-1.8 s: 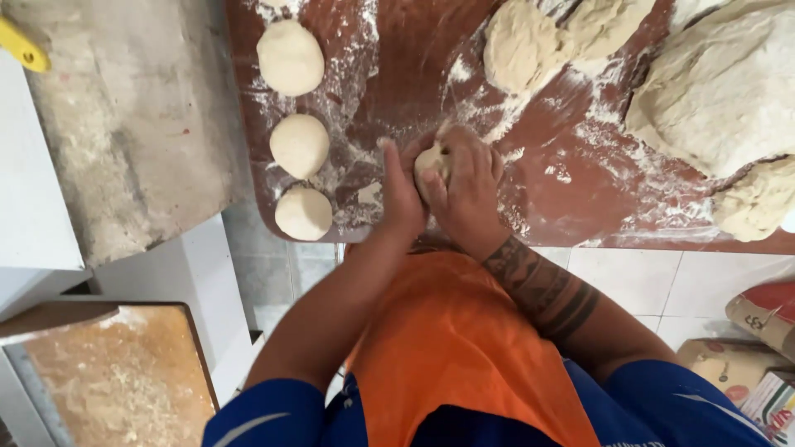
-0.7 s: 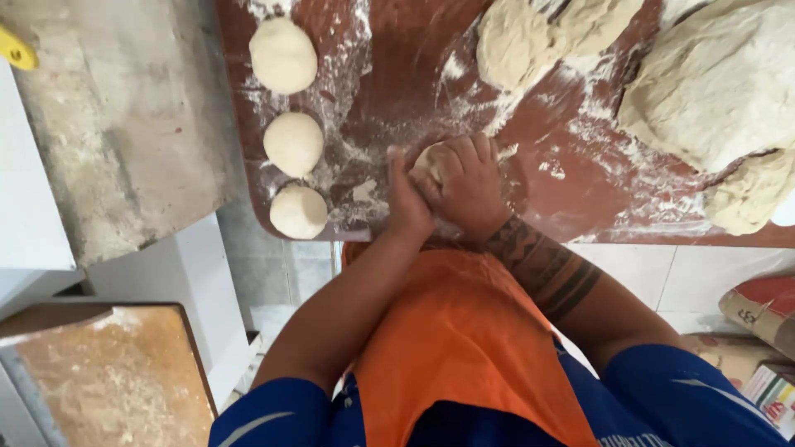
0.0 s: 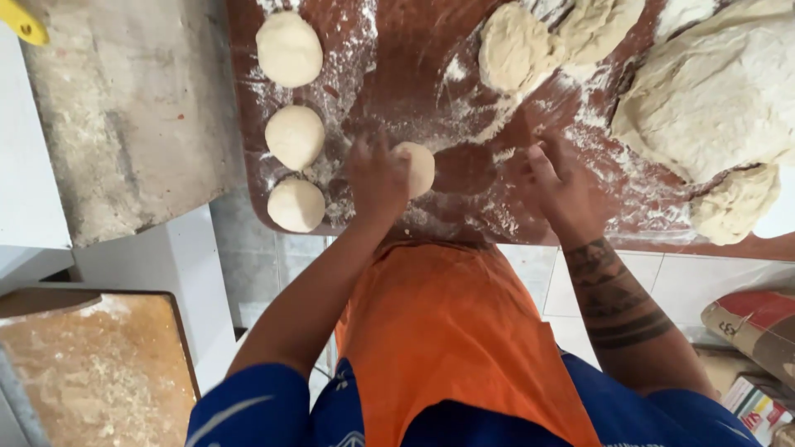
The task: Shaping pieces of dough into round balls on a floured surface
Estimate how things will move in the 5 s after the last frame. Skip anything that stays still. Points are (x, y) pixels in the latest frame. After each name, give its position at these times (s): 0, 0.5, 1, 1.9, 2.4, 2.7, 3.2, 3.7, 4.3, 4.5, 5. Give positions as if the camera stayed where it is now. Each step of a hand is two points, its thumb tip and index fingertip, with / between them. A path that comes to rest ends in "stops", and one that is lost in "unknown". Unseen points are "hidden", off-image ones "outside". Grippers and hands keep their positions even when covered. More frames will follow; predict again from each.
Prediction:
smooth round dough ball: (414, 169) (424, 174) (402, 133) (365, 29) stops
fist-sized piece of dough: (515, 48) (515, 48) (515, 48) (476, 110) (462, 138) (479, 149) (443, 130) (463, 152) (516, 147) (482, 142) (455, 140)
left hand: (413, 165)/(404, 147) (434, 182)/(424, 144) (414, 126)/(393, 102) (359, 154)/(343, 127) (445, 112)/(433, 110) (458, 110)/(467, 137) (417, 94)/(422, 109) (467, 130)/(444, 108) (394, 131)/(392, 115) (426, 138)/(413, 118) (453, 109)/(446, 128)
right hand: (517, 157)/(524, 141) (497, 202)/(505, 191) (500, 198)/(502, 194) (469, 135)/(468, 113) (484, 143)/(479, 110) (505, 113)/(490, 110) (520, 103)/(509, 108) (490, 107)/(456, 117) (494, 167)/(503, 147) (461, 153)/(466, 143) (482, 105)/(450, 105)

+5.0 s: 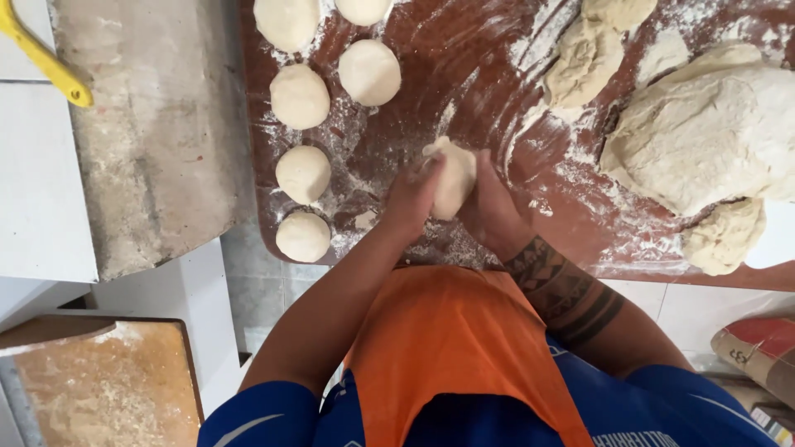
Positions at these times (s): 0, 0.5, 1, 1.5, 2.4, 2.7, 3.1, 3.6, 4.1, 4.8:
fist-sized piece of dough: (451, 178) (439, 181) (442, 160) (421, 160) (405, 181) (390, 164) (392, 177) (398, 181) (408, 185) (426, 194)
left hand: (450, 147)/(445, 162) (426, 162)/(417, 154) (410, 144)/(403, 144) (390, 126)/(408, 134) (380, 150)/(379, 154) (362, 139)/(391, 150) (381, 154)/(379, 153) (348, 163)/(356, 163) (358, 166)/(396, 151) (381, 159)/(401, 162)
right hand: (477, 143)/(448, 142) (428, 167)/(430, 170) (432, 164)/(433, 159) (423, 142)/(418, 116) (388, 155)/(401, 162) (394, 147)/(387, 131) (389, 140)/(389, 139) (382, 178)/(393, 168) (400, 179)/(414, 179) (413, 184)/(428, 190)

